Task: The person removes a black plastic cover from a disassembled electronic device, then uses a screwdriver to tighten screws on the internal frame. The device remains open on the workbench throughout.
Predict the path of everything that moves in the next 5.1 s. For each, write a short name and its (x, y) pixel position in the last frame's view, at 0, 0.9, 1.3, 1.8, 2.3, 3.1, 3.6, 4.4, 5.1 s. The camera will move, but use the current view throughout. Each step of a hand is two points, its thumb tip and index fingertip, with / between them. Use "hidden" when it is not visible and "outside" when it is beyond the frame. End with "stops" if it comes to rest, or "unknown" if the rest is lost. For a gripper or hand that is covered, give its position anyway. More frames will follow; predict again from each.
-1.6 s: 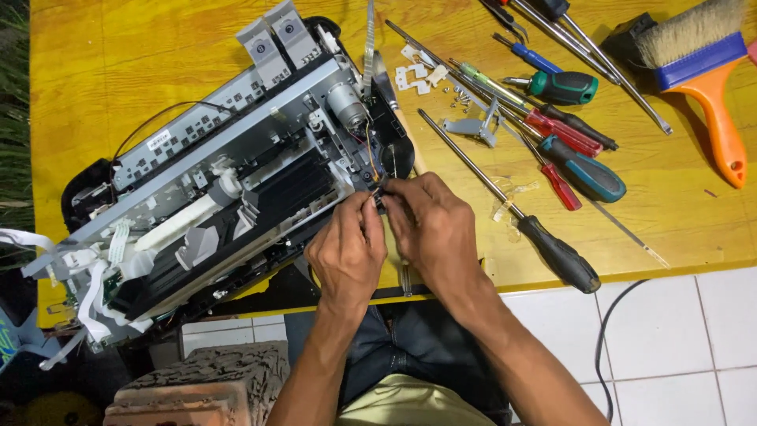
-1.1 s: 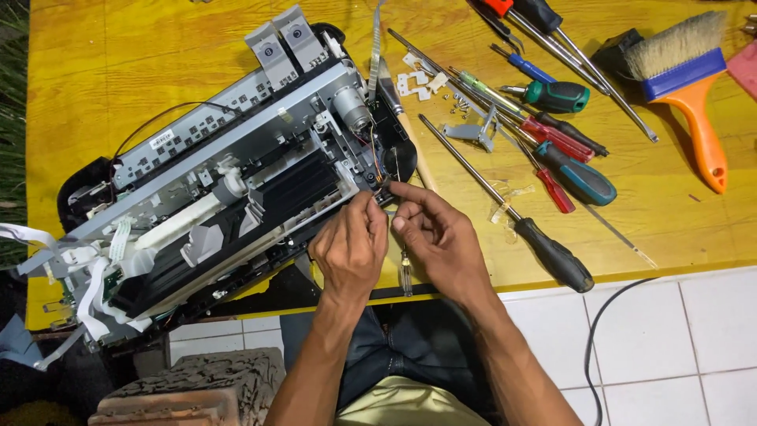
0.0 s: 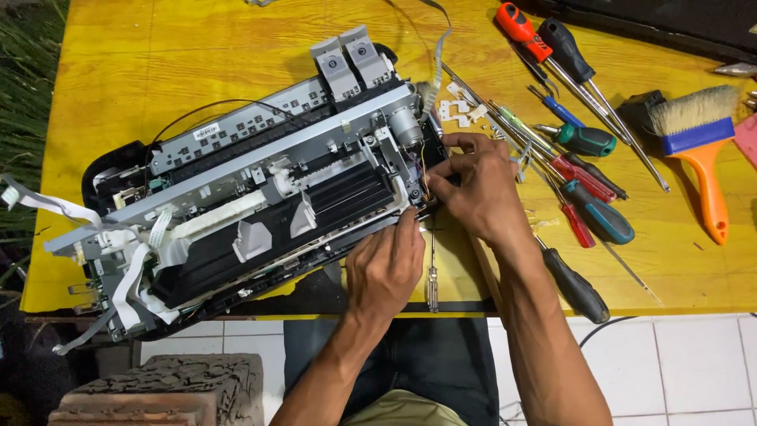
left hand: (411, 222)/(414, 211) (354, 267)/(353, 256) (354, 272)/(353, 255) (374, 234)/(385, 216) (379, 232)/(390, 215) (336, 274)/(341, 262) (373, 281)/(374, 261) (387, 286)/(367, 227) (376, 296)/(373, 225)
right hand: (430, 179)/(429, 182) (455, 210)/(452, 205) (410, 213)/(406, 216) (405, 218)/(401, 221) (408, 219)/(407, 220) (393, 219)/(387, 222) (388, 223)/(387, 225) (399, 261)/(386, 231) (402, 279)/(379, 222)

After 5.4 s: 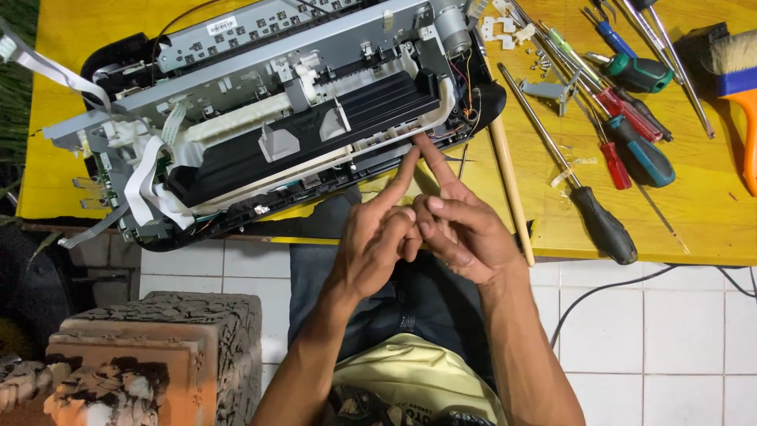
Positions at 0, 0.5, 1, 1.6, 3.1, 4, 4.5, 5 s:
disassembled printer chassis: (282, 120) (282, 120) (282, 120) (285, 117) (244, 69) stops
small clear-handled screwdriver: hidden (458, 203) (433, 195) (425, 187) (387, 153) stops
left hand: (408, 215)/(412, 148) (409, 207)/(407, 146) (404, 204)/(411, 139) (351, 164)/(376, 156) (362, 139)/(363, 117) (352, 133)/(368, 101) (353, 143)/(369, 128) (354, 153)/(371, 107)
right hand: (432, 206)/(415, 138) (443, 215)/(471, 208) (440, 218)/(430, 208) (432, 203)/(420, 196) (389, 168)/(383, 161) (396, 166)/(385, 158) (399, 169)/(386, 159) (391, 172)/(383, 162)

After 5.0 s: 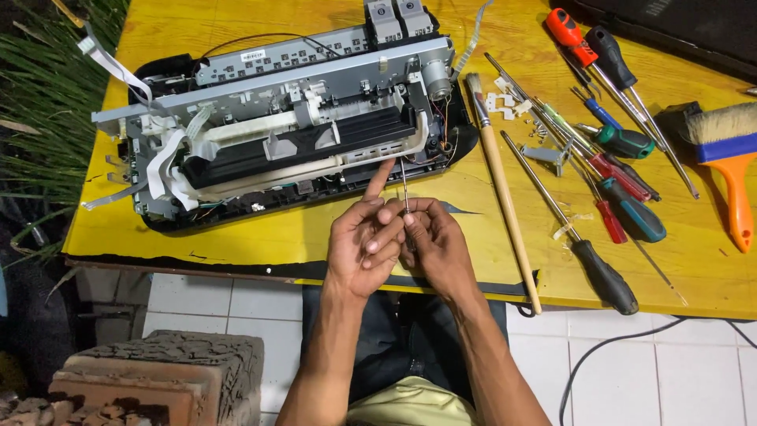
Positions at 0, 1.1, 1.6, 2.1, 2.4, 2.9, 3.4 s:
left hand: (376, 201)/(391, 162) (388, 188)/(398, 153) (391, 185)/(400, 166) (391, 183)/(401, 173) (387, 177)/(398, 163) (392, 169)/(404, 155) (395, 165)/(402, 160)

